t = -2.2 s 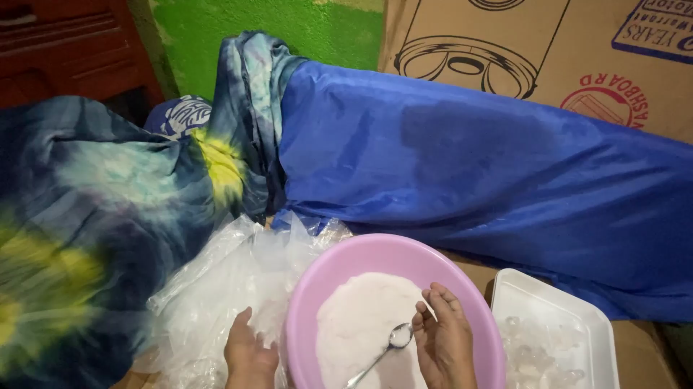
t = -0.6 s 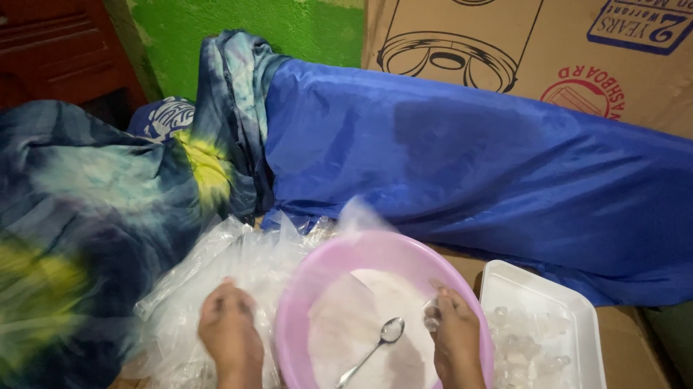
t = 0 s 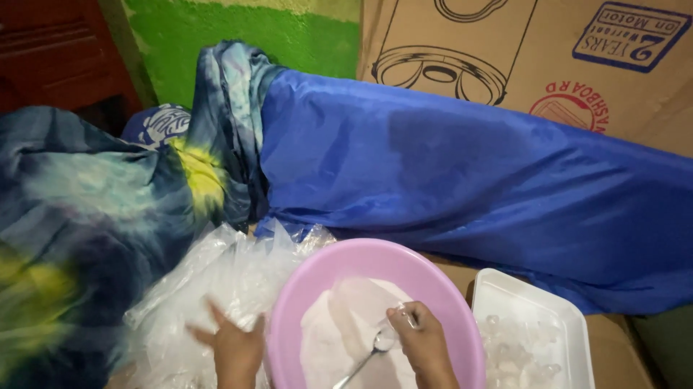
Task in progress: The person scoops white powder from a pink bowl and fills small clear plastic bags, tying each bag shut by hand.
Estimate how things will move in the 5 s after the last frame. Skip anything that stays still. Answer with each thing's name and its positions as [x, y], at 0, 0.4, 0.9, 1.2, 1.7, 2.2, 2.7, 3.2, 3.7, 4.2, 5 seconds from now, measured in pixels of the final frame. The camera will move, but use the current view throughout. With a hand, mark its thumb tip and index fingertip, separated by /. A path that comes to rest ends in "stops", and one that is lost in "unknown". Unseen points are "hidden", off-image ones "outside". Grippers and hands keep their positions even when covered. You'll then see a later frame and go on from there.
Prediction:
metal spoon: [368, 358] [368, 358] [368, 358] [368, 358] [368, 358] [368, 358] [368, 358] [370, 350] [371, 318] [392, 337] [434, 305]
small clear plastic bag: [349, 306] [349, 297] [372, 326] [368, 322] [385, 304] [378, 297] [369, 292] [354, 280] [349, 276] [346, 272] [309, 287]
left hand: [262, 316]/[205, 303] [361, 287]/[365, 285] [342, 321]/[358, 330] [340, 315]/[352, 321] [397, 321]/[379, 314] [381, 304]/[369, 300] [350, 299]/[349, 293] [348, 281]/[347, 284] [344, 278]/[342, 281] [341, 275]/[340, 276] [342, 289]/[344, 284]
right hand: [390, 310]/[398, 320] [364, 341]/[362, 343] [408, 315]/[393, 299] [383, 338]/[376, 312] [385, 299]/[391, 304] [383, 303]/[377, 299] [389, 298]/[389, 297] [347, 388]/[346, 376] [376, 319]/[373, 318] [432, 334]/[420, 334] [494, 304]/[478, 306]

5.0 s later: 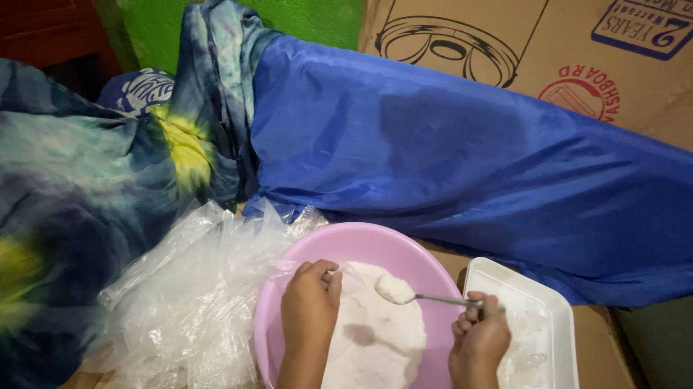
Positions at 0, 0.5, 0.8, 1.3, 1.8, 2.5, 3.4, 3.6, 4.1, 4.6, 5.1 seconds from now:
metal spoon: [431, 297] [420, 296] [412, 296] [434, 291] [360, 359] [354, 370] stops
small clear plastic bag: [301, 273] [327, 289] [362, 297] [381, 286] [378, 293] [366, 287] [387, 286] [363, 280] [410, 288] [369, 268] [378, 305]
left hand: [335, 277]/[337, 271] [369, 292]/[374, 291] [376, 297]/[376, 296] [374, 268]/[374, 273] [355, 293]/[348, 281] [363, 332]/[345, 280] [374, 358]/[358, 286] [351, 309]/[354, 314] [398, 318]/[379, 317] [357, 264]/[355, 272] [375, 300]/[372, 308]
right hand: [489, 296]/[472, 297] [458, 284]/[433, 286] [438, 275]/[420, 282] [470, 296]/[456, 282] outside/[351, 375] [374, 279]/[376, 281] [395, 274]/[382, 269] [360, 279]/[358, 305] [426, 263]/[415, 259] [368, 312]/[367, 321] [391, 284]/[394, 289]

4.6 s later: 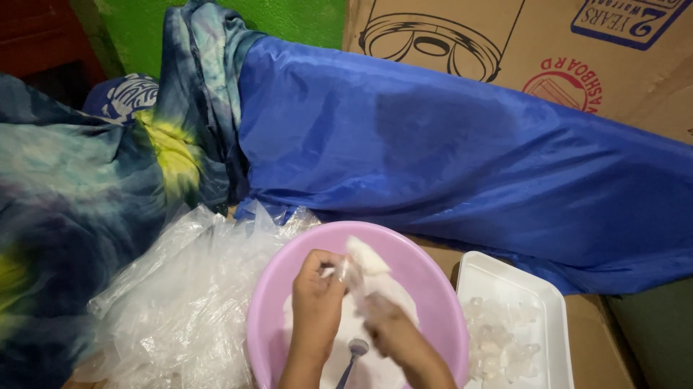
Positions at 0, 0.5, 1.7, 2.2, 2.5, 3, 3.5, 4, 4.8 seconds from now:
small clear plastic bag: [361, 265] [370, 301] [344, 273] [369, 275] [378, 287] [365, 285] [363, 276] [419, 300] hidden
left hand: [348, 261]/[346, 269] [368, 297]/[365, 304] [343, 275]/[348, 270] [361, 280]/[366, 279] [377, 290]/[380, 290] [359, 277]/[368, 282] [360, 268]/[365, 281] [405, 310]/[411, 293] [238, 324]/[246, 321]
right hand: [362, 309]/[361, 317] [383, 280]/[386, 284] [349, 294]/[356, 287] [370, 291]/[372, 292] [388, 291]/[390, 285] [374, 281]/[362, 287] [370, 275]/[367, 272] [431, 275]/[431, 272] [519, 317]/[501, 298]

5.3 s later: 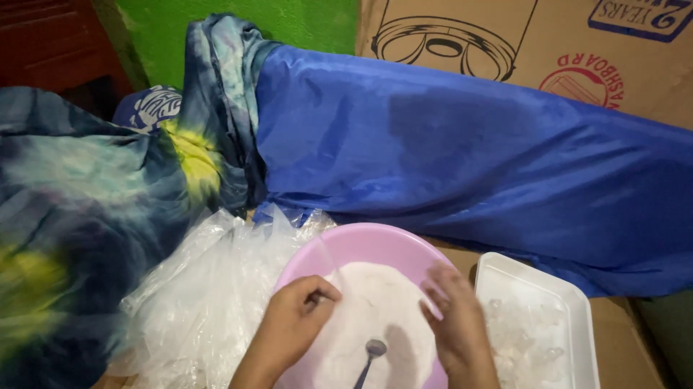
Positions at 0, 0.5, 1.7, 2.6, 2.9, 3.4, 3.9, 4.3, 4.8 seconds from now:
metal spoon: [367, 366] [367, 366] [367, 366] [367, 366] [367, 366] [367, 360] [417, 323] [396, 347] [399, 317]
small clear plastic bag: [327, 276] [342, 294] [367, 283] [362, 282] [289, 251] [276, 291] [314, 320] [319, 317] [309, 310]
left hand: [331, 303]/[340, 300] [306, 301]/[302, 288] [295, 288]/[296, 265] [341, 291]/[356, 284] [277, 265]/[276, 253] [259, 317]/[288, 297] [290, 324]/[305, 311] [309, 314]/[317, 307] [335, 317]/[340, 308]
right hand: [440, 276]/[438, 264] [401, 289]/[397, 267] [451, 274]/[451, 270] [379, 269]/[379, 274] [359, 321]/[355, 310] [364, 379]/[361, 383] [442, 323]/[426, 316] [415, 341]/[401, 341] [430, 306]/[411, 309]

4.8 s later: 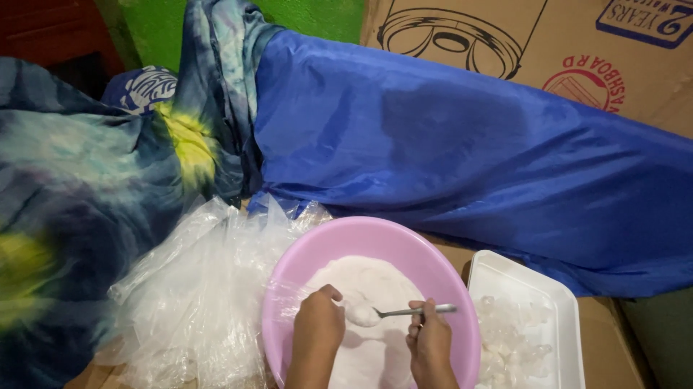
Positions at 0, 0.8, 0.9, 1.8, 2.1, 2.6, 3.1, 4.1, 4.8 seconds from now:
metal spoon: [400, 312] [398, 294] [380, 323] [371, 355] stops
small clear plastic bag: [309, 303] [345, 287] [348, 287] [382, 287] [381, 294] [414, 264] [405, 272] [375, 277] [390, 277]
left hand: [335, 311]/[340, 301] [345, 283]/[352, 276] [350, 279]/[358, 269] [389, 276]/[394, 264] [375, 333]/[370, 274] [365, 296]/[376, 307] [356, 285]/[363, 285] [369, 277]/[364, 262] [375, 284]/[377, 277]
right hand: [430, 302]/[411, 304] [403, 289]/[396, 293] [394, 334]/[382, 335] [385, 285]/[376, 269] [414, 270]/[409, 269] [372, 290]/[376, 275] [399, 273]/[402, 275] [367, 299]/[387, 283] [389, 287]/[386, 279]

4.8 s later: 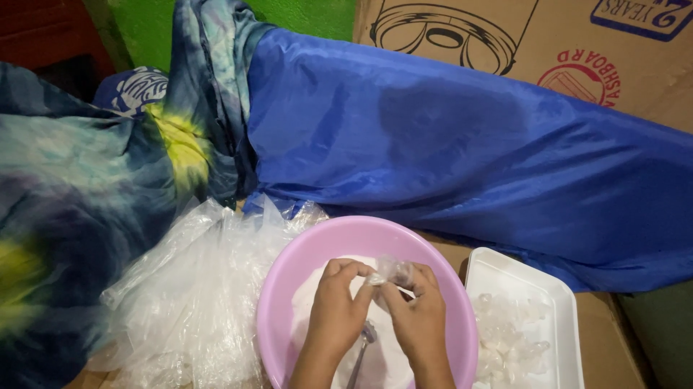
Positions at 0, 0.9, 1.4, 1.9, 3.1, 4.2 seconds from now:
small clear plastic bag: [387, 274] [369, 273] [368, 257] [371, 261] hidden hidden
left hand: [372, 282]/[374, 275] [364, 260]/[373, 283] [371, 265]/[373, 276] [370, 268]/[369, 277] [267, 342]/[259, 338] [268, 308]/[269, 299]
right hand: [386, 285]/[383, 277] [375, 282]/[377, 282] [383, 269]/[381, 273] [376, 273]/[378, 283] [482, 292]/[491, 287] [411, 274]/[407, 265]

